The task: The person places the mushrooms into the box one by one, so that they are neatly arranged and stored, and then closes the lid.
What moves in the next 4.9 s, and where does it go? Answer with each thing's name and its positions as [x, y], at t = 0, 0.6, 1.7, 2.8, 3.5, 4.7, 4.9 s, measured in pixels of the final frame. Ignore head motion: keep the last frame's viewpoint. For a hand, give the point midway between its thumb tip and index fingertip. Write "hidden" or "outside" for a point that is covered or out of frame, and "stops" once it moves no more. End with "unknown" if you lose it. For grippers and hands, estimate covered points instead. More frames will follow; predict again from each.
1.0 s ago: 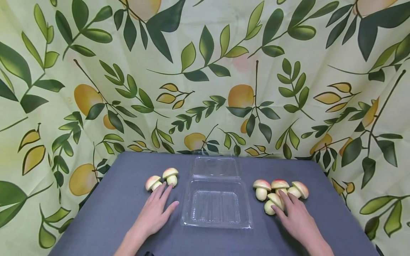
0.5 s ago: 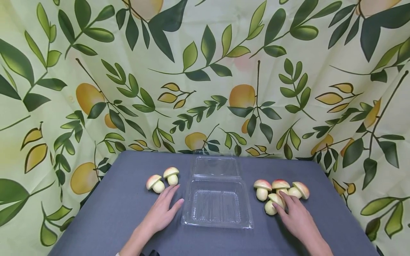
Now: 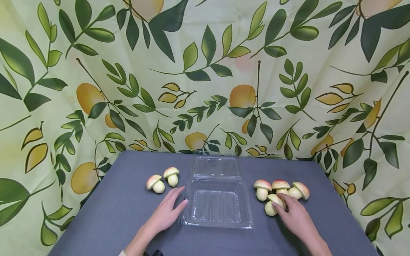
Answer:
red-capped toy mushroom: [274, 205] [273, 209] [262, 209] [249, 198] [234, 194] [212, 193] [210, 194]
right hand: [278, 201] [276, 203] [264, 202] [251, 191] [235, 187] [214, 187] [211, 188]

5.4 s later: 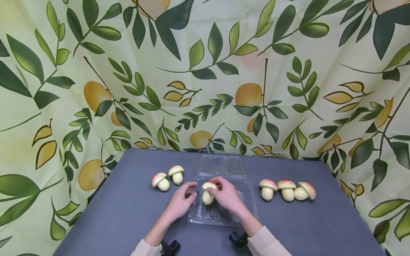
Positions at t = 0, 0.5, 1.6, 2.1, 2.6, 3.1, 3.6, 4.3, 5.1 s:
red-capped toy mushroom: [268, 188] [268, 188] [268, 188] [268, 188] [268, 188] [268, 188] [266, 190] [262, 195] [259, 192]
right hand: [209, 187] [207, 189] [226, 192] [245, 189] [264, 181] [273, 180] [270, 184] [263, 189] [261, 185]

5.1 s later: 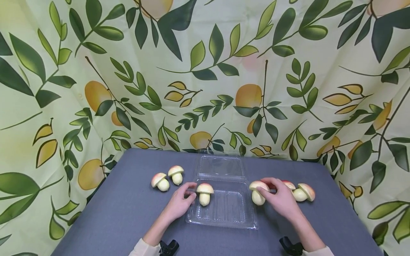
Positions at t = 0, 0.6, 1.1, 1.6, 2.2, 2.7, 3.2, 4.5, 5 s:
red-capped toy mushroom: [259, 192] [246, 190] [234, 190] [226, 192] [221, 194] stops
right hand: [261, 185] [248, 184] [236, 184] [228, 187] [223, 190] [226, 191] [232, 190] [279, 182] [290, 180]

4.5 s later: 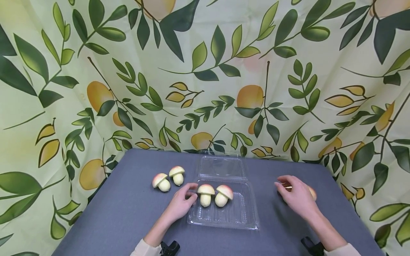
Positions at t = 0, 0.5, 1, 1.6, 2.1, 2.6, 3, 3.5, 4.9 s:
red-capped toy mushroom: [288, 188] [288, 188] [286, 193] [282, 194] [276, 195] [268, 196] [265, 193] [262, 190] [242, 192]
right hand: [280, 183] [291, 181] [292, 185] [284, 188] [278, 190] [271, 190] [269, 187] [267, 184] [243, 189]

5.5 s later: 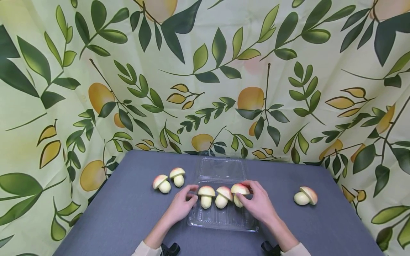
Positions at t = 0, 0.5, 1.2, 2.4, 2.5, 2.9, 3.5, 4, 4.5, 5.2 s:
red-capped toy mushroom: [306, 196] [306, 196] [306, 196] [306, 196] [306, 196] [306, 196] [306, 196] [304, 196] [302, 197] [287, 195]
right hand: [241, 191] [240, 190] [241, 191] [275, 188] [280, 189] [297, 190] [316, 186] [314, 189] [310, 190] [293, 190]

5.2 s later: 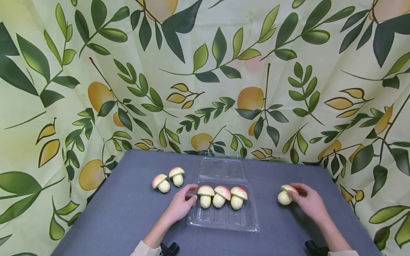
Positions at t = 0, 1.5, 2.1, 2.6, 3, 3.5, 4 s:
red-capped toy mushroom: [287, 195] [258, 195] [248, 205] [244, 212] [242, 213] stops
right hand: [292, 189] [261, 192] [249, 202] [244, 210] [242, 213] [241, 214] [246, 210]

